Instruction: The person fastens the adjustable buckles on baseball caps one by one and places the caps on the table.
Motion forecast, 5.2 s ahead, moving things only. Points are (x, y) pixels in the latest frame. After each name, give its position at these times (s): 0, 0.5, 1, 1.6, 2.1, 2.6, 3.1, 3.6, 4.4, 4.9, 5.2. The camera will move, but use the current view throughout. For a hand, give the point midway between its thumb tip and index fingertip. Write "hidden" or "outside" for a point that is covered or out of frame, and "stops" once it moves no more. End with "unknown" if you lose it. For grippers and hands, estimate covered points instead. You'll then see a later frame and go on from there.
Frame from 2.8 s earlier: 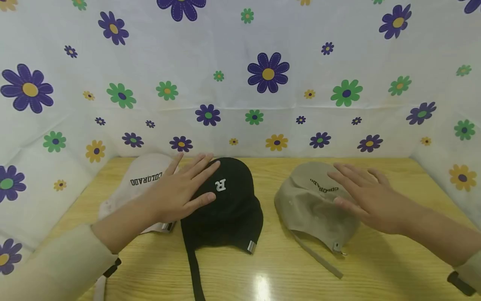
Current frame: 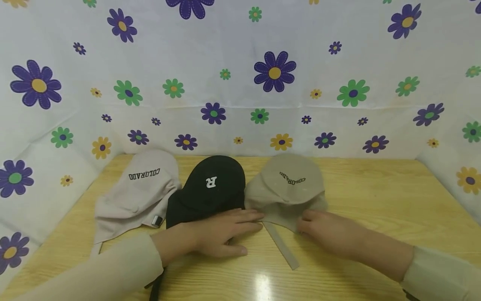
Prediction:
khaki COLORADO baseball cap: (287, 191) (267, 190) (261, 190) stops
black baseball cap with white R: (208, 197) (187, 196) (179, 202) stops
pale pink COLORADO baseball cap: (139, 191) (122, 189) (117, 187) stops
left hand: (247, 233) (227, 229) (227, 230) (252, 239) (242, 244) (238, 250) (235, 253) (255, 240) (248, 211) (236, 233) (229, 239)
right hand: (291, 229) (270, 227) (264, 228) (269, 227) (273, 227) (263, 233) (261, 230) stops

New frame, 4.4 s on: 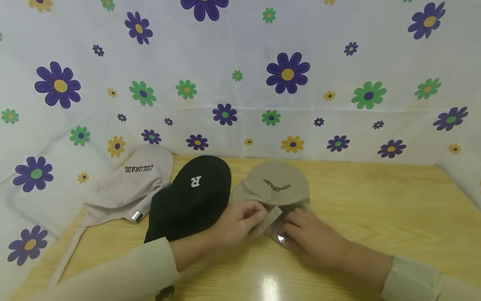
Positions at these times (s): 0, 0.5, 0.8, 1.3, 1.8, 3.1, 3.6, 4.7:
left hand: (258, 213) (245, 235) (238, 240) (249, 249) (258, 257) (267, 216) (260, 228) (263, 230)

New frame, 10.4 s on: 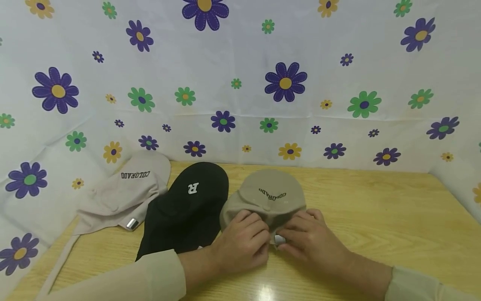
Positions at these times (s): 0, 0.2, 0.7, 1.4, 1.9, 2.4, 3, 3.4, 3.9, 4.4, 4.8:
left hand: (257, 234) (257, 235) (261, 236) (260, 237) (261, 240) (263, 242) (265, 241) (263, 241) (262, 242) (265, 243) (267, 246)
right hand: (267, 237) (266, 236) (267, 236) (268, 234) (271, 238) (272, 240) (271, 242) (271, 239) (266, 247) (267, 247) (269, 249)

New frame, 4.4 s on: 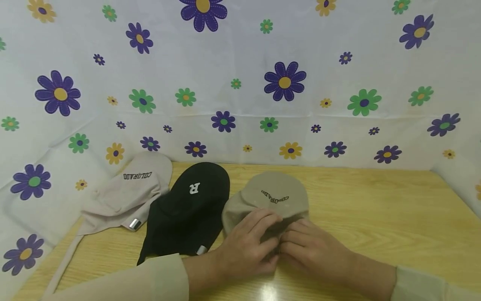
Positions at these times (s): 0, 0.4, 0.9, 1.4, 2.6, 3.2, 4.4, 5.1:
right hand: (268, 246) (270, 247) (272, 240) (274, 237) (279, 240) stops

